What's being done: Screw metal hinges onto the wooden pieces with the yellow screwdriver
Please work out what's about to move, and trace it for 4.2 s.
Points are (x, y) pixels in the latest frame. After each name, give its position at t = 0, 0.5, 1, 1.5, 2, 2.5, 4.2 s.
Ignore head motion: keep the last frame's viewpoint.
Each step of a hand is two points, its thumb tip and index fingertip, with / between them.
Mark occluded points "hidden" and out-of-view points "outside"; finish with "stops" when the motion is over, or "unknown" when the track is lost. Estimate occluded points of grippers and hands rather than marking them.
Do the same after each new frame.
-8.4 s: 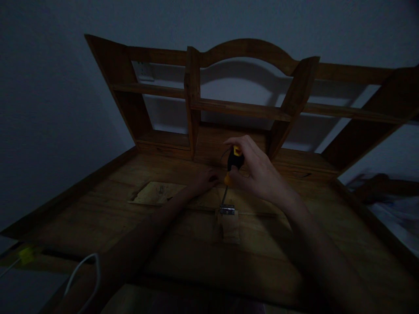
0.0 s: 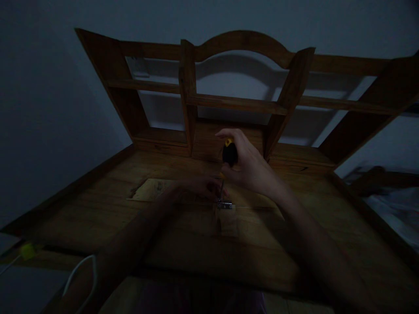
yellow and black screwdriver: (227, 164) (226, 164) (225, 166) (228, 163) (228, 163) (230, 163) (273, 138)
right hand: (228, 165)/(216, 137) (226, 163)/(215, 141) (223, 161)/(215, 142) (224, 158)/(219, 136) (225, 156)/(223, 137) (228, 157)/(225, 135) (273, 130)/(283, 104)

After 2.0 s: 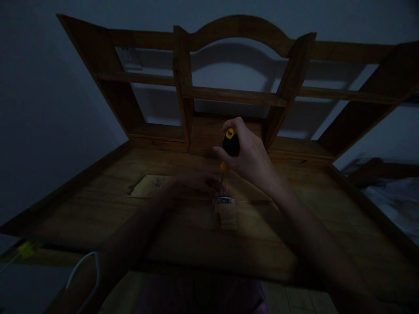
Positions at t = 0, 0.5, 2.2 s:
yellow and black screwdriver: (227, 157) (228, 156) (272, 129)
left hand: (218, 198)/(228, 193) (218, 197)/(228, 192) (216, 194)/(217, 197)
right hand: (223, 150)/(220, 130) (226, 151)/(222, 128) (273, 121)/(282, 92)

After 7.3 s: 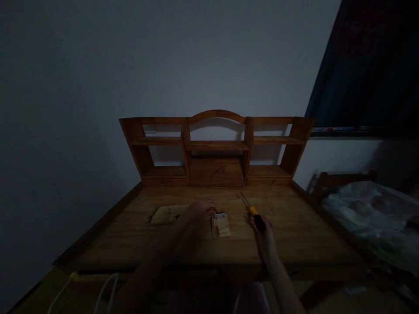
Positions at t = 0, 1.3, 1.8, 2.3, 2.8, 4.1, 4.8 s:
left hand: (215, 211)/(217, 212) (214, 212)/(217, 213) (214, 211)/(217, 212) (217, 209)/(218, 209) (209, 194)/(209, 195) (202, 195)/(201, 196) (151, 194)/(150, 193)

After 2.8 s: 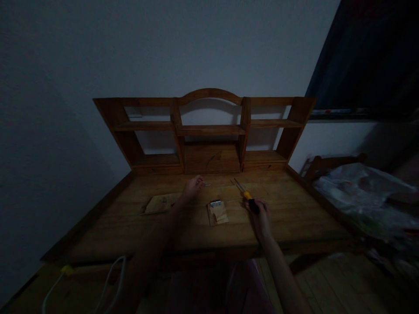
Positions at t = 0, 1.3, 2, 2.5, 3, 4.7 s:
yellow and black screwdriver: (247, 197) (247, 197) (245, 199) (245, 199) (245, 198) (221, 182)
small wooden piece with metal hinge: (217, 212) (217, 212) (217, 212) (218, 213) (218, 205) (214, 177)
left hand: (204, 182)/(204, 182) (197, 183)/(196, 184) (142, 184)/(141, 184) (211, 214)/(208, 206) (217, 212)/(216, 200) (214, 181)/(210, 171)
right hand: (257, 202)/(258, 202) (256, 202)/(257, 203) (253, 202)/(254, 202) (252, 202)/(253, 202) (252, 203)/(254, 202) (223, 182)/(222, 179)

